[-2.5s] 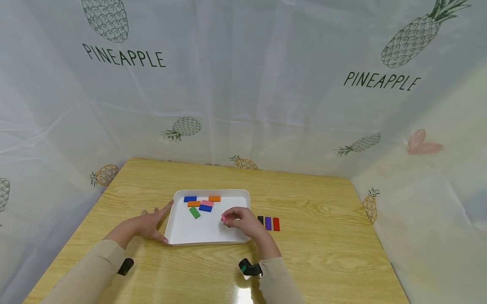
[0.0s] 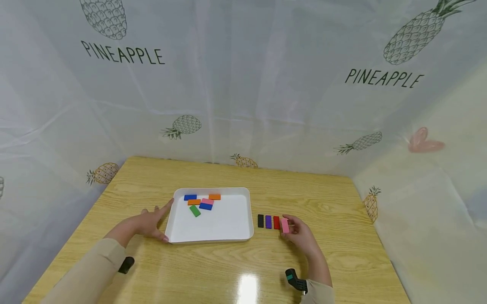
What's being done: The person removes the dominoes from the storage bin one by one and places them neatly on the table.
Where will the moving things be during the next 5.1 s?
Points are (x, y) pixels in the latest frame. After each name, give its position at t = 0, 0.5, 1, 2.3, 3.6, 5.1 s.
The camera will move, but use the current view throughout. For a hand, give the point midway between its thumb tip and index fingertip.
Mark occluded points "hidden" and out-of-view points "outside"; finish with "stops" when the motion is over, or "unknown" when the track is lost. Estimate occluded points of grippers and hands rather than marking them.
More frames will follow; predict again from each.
right hand: (284, 228) (285, 225) (286, 224) (285, 226) (258, 219) (202, 226)

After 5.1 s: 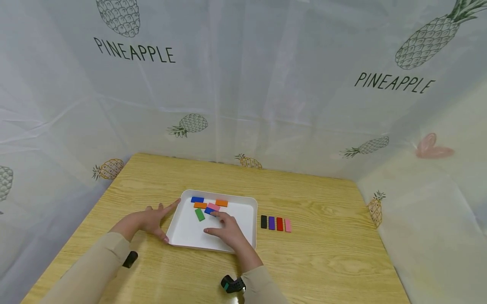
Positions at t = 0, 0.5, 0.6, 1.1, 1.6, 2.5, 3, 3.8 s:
blue domino: (211, 211) (210, 217) (209, 221) (209, 229) (208, 229) (211, 227) (214, 224) (222, 218)
right hand: (206, 225) (207, 228) (207, 230) (206, 235) (211, 235) (214, 233) (217, 228) (227, 219)

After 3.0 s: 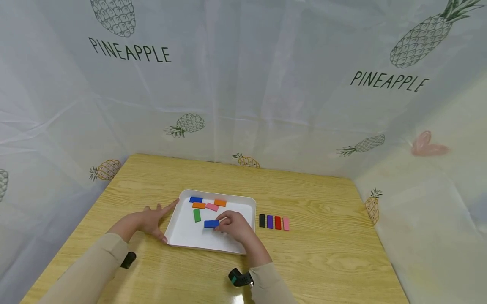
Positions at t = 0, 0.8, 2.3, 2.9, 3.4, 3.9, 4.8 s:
blue domino: (212, 224) (220, 218) (282, 210) (292, 214) (297, 217) (296, 224) (295, 224)
right hand: (215, 228) (225, 219) (288, 208) (297, 214) (298, 218) (299, 225) (298, 226)

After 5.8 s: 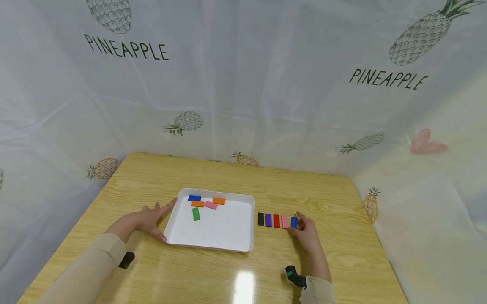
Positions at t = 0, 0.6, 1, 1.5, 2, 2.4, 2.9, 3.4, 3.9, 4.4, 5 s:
right hand: (296, 223) (294, 221) (298, 225) (297, 227) (298, 226) (301, 224) (281, 223) (256, 223) (233, 221) (214, 218) (202, 216)

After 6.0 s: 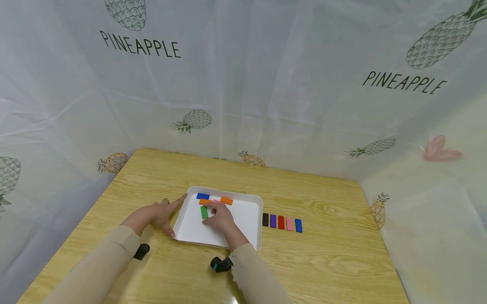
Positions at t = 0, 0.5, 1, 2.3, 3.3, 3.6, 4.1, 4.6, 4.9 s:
green domino: (204, 213) (204, 214) (204, 215) (232, 214) (267, 225) (269, 231) (267, 234) stops
white plastic tray: (219, 218) (219, 218) (219, 218) (219, 220) (210, 221) (210, 219) (210, 213) stops
left hand: (179, 218) (178, 219) (177, 219) (177, 218) (168, 218) (169, 217) (170, 213) stops
right hand: (201, 217) (202, 218) (202, 218) (230, 216) (266, 230) (270, 235) (267, 239) stops

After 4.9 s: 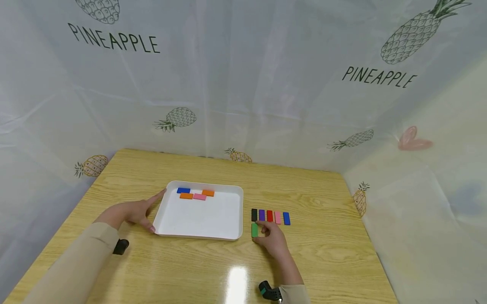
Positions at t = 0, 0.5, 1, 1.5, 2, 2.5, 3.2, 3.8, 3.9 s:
right hand: (255, 235) (255, 234) (256, 234) (255, 234) (255, 229) (225, 217) (204, 204) (200, 198) (199, 199)

